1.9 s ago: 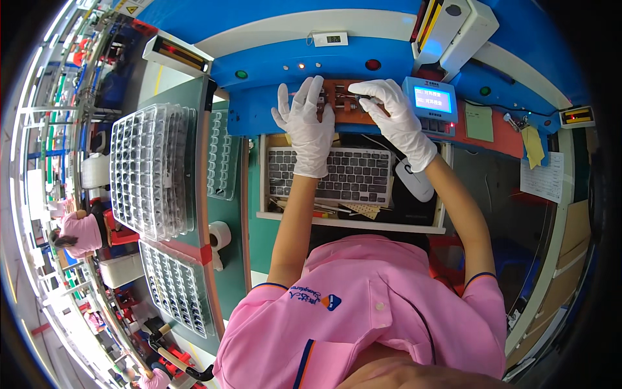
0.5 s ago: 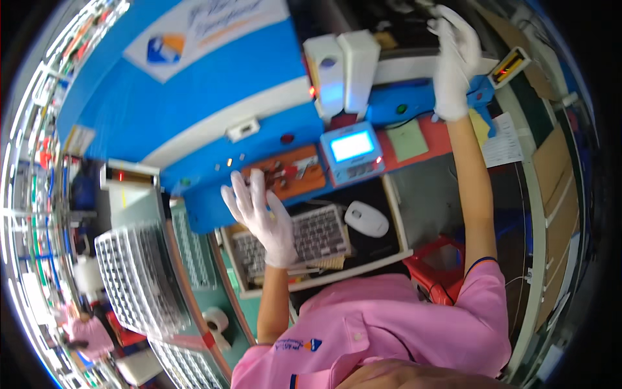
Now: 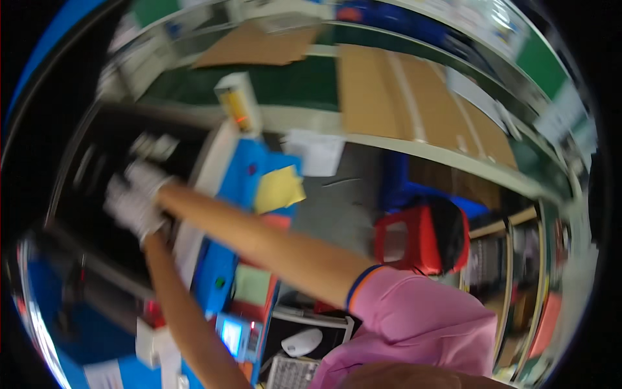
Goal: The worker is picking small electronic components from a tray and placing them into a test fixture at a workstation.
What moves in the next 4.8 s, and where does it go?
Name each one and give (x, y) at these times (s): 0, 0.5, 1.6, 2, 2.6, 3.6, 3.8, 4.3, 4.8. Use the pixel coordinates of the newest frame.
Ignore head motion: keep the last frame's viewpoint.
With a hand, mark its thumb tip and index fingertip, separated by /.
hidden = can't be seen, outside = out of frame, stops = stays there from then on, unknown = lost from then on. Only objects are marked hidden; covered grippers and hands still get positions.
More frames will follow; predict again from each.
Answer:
left hand: (132, 175)/(116, 173) (121, 232)/(117, 219) (245, 292)/(238, 285) (245, 287)/(234, 271) (251, 287)/(238, 275) outside outside outside unknown
right hand: (125, 173)/(124, 174) (112, 226)/(110, 216) (149, 155)/(125, 141) (257, 174)/(251, 144) (242, 152)/(238, 138) (327, 379)/(321, 384) (322, 378)/(322, 380) stops

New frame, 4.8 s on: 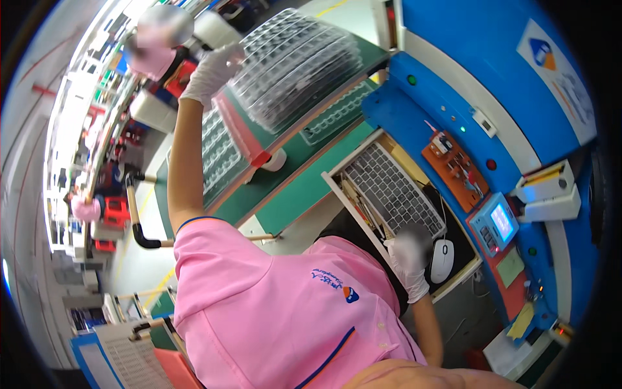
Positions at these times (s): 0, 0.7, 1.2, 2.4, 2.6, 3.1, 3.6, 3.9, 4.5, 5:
small black earbud component: (442, 143) (442, 143) (442, 143) (490, 201) (476, 179) (517, 63) (513, 59) (511, 59) stops
small black earbud component: hidden hidden hidden hidden hidden (504, 58) (508, 56) (496, 35) (440, 98) (442, 97)
red-handled toggle clamp lever: (471, 182) hidden hidden (482, 192) (474, 182) stops
left hand: (239, 63)/(241, 54) (182, 134)/(175, 131) (166, 130)/(166, 122) (446, 147)/(453, 139) (444, 146)/(449, 137) (487, 55)/(498, 40) (503, 61)/(508, 58) (499, 44)/(502, 36) (449, 104)/(449, 98) (451, 103)/(447, 103)
right hand: (392, 246)/(388, 242) (459, 167)/(462, 145) (477, 178)/(483, 163) (487, 214)/(493, 196) (474, 190)/(479, 173) (513, 62)/(516, 54) (509, 57)/(513, 58) (501, 62)/(502, 58) (483, 147)/(495, 133) (495, 166)/(501, 160)

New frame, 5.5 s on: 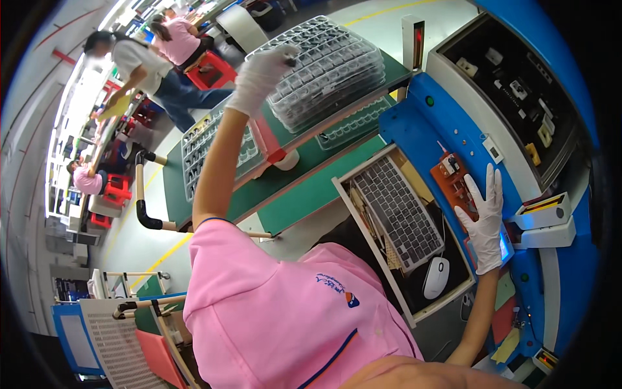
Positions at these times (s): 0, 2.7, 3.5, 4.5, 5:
small black earbud component: (450, 165) (450, 165) (450, 165) (493, 222) hidden
left hand: (288, 65)/(297, 53) (185, 125)/(185, 128) (309, 97)/(311, 92) (456, 173)/(459, 169) (475, 198)/(488, 190)

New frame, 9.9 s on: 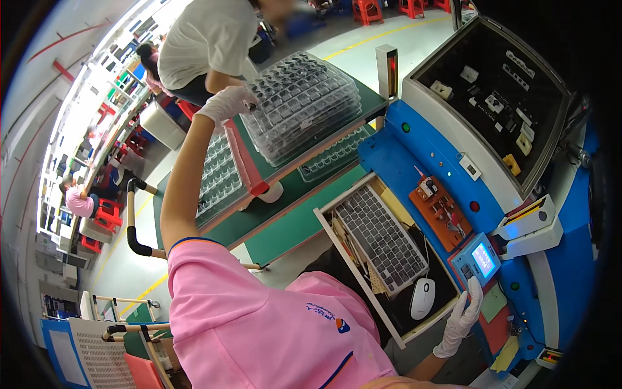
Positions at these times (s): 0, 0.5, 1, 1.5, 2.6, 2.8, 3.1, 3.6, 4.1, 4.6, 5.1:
small black earbud component: (428, 188) (428, 188) (428, 188) (428, 188) hidden hidden (464, 200) (470, 233) (475, 230) (468, 223) (509, 120)
red-handled toggle clamp lever: (452, 221) (452, 221) (452, 221) (452, 221) (452, 221) (452, 221) (456, 225) (463, 232) (459, 226) (456, 226) (448, 230)
left hand: (246, 113)/(257, 104) (252, 107)/(256, 100) (186, 135)/(180, 104) (181, 166)/(177, 170) (195, 147)/(199, 135) (330, 168)/(334, 161) (438, 189)/(442, 178) (434, 191)/(440, 180) (435, 195)/(443, 187) (428, 201)/(443, 185) (485, 100)/(500, 93)
right hand: (467, 294)/(474, 279) (463, 292)/(469, 277) (486, 271)/(521, 261) (434, 230)/(435, 207) (421, 190)/(422, 179) (428, 192)/(428, 184) (461, 208)/(461, 194) (470, 243)/(472, 227) (473, 238)/(478, 224) (464, 230)/(469, 215) (499, 121)/(506, 113)

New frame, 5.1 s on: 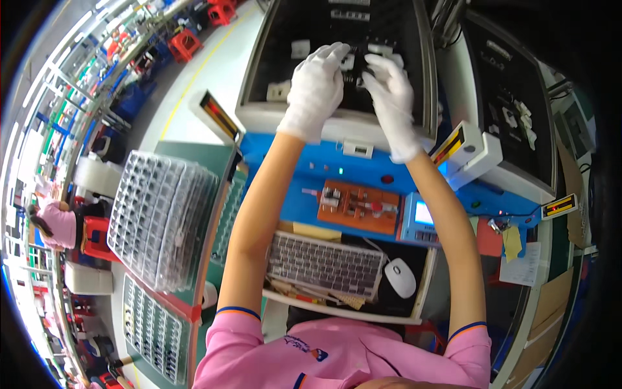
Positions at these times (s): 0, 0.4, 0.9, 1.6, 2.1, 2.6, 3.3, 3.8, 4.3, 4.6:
small black earbud component: (369, 68) (363, 49) (339, 61) (345, 63) (345, 63) hidden hidden hidden hidden hidden
left hand: (331, 69)/(344, 48) (352, 64)/(355, 57) (335, 122)/(330, 103) (320, 180)/(321, 171) (209, 196)/(206, 172) (127, 249)/(129, 245) (104, 273)/(103, 266) (129, 313)/(125, 313) (100, 308)/(93, 296) (168, 280)/(161, 260)
right hand: (360, 77)/(362, 63) (356, 50)/(358, 46) (340, 60)/(341, 54) (388, 185)/(394, 177) (378, 217)/(372, 177) (374, 205)/(367, 171) (377, 201)/(370, 170) (369, 224)/(355, 195) (350, 203)/(343, 192) (330, 194)/(327, 188)

